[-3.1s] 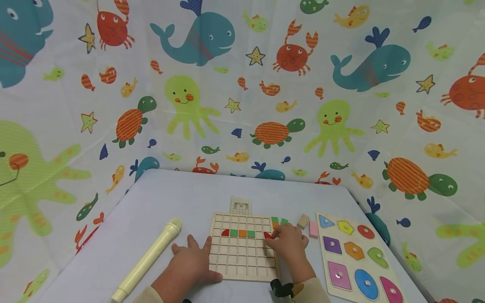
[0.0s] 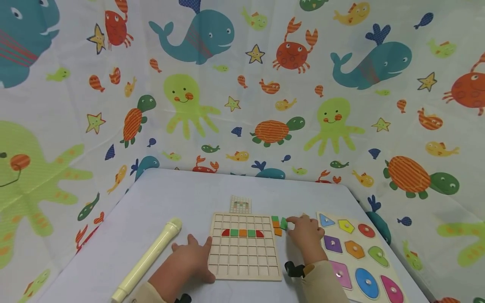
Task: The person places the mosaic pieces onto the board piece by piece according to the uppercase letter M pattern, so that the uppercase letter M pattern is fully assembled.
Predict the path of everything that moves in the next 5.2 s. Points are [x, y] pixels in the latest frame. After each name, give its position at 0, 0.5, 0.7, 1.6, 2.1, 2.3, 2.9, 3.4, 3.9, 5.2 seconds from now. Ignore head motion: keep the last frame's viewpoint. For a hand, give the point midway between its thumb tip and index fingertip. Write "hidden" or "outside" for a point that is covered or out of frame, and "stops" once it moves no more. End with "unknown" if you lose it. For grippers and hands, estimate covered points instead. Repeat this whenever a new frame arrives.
green square mosaic piece: [284, 226] [284, 224] [284, 224] [285, 224] [285, 225] [284, 224] [266, 231] [246, 240] [230, 243] [224, 239]
right hand: [285, 227] [279, 225] [279, 227] [280, 229] [280, 230] [280, 229] [262, 237] [240, 247] [224, 247] [219, 243]

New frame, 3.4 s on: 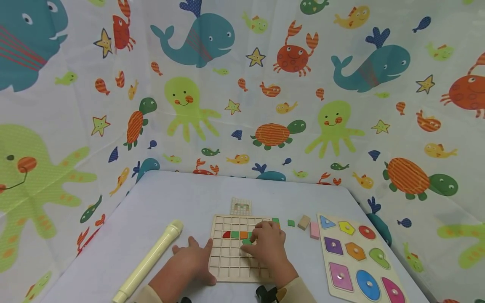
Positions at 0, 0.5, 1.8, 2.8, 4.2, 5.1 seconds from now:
green square mosaic piece: [247, 242] [231, 245] [226, 242] stops
right hand: [241, 249] [225, 250] [220, 245] [227, 239] [277, 236] [280, 237]

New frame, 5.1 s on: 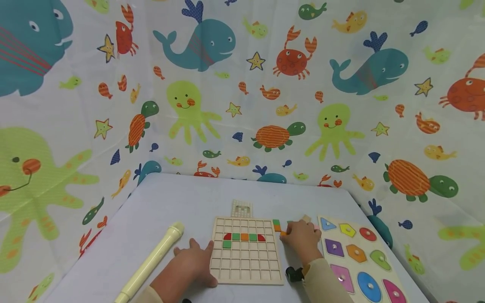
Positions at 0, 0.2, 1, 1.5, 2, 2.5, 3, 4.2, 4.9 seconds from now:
orange square mosaic piece: [283, 233] [283, 233] [278, 230] [254, 243] [231, 253] [227, 251] stops
right hand: [281, 239] [281, 239] [275, 236] [248, 248] [227, 258] [221, 257] [221, 258] [228, 247] [260, 233]

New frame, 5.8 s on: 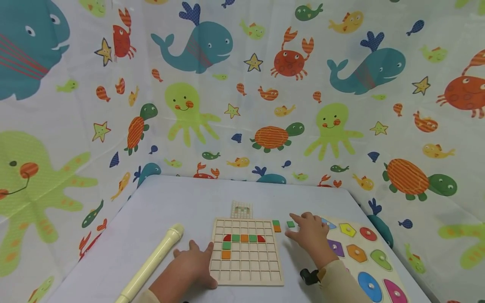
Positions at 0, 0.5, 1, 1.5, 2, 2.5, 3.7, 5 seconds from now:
green square mosaic piece: [276, 223] [276, 223] [276, 223] [277, 222] [285, 226] [290, 231] [285, 230] [249, 241]
right hand: [285, 225] [277, 223] [275, 233] [273, 228] [280, 233] [288, 236] [279, 235] [241, 249]

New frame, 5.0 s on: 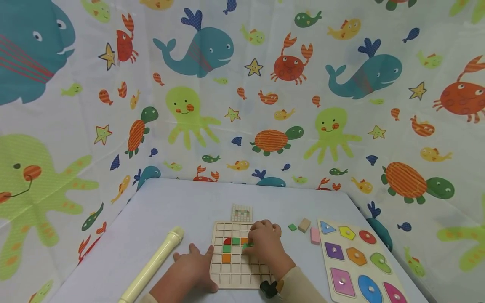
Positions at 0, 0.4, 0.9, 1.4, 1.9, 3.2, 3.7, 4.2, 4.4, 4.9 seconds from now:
green square mosaic piece: [249, 244] [243, 252] stops
right hand: [241, 253] [240, 252] [239, 254] [239, 254] [239, 255] [287, 228] [290, 231] [288, 232] [287, 231] [284, 229]

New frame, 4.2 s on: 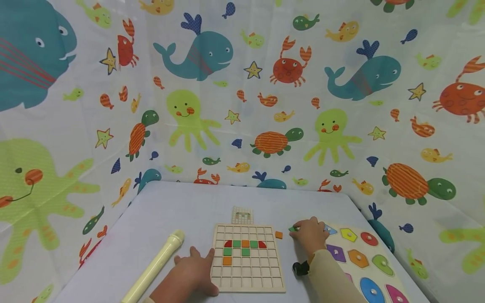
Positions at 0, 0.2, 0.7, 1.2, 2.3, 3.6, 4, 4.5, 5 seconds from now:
green square mosaic piece: [293, 229] [291, 229] [290, 229] [290, 229] [275, 230] [264, 251] stops
right hand: [289, 234] [288, 233] [285, 231] [285, 233] [270, 233] [257, 254] [257, 255] [259, 255] [277, 236]

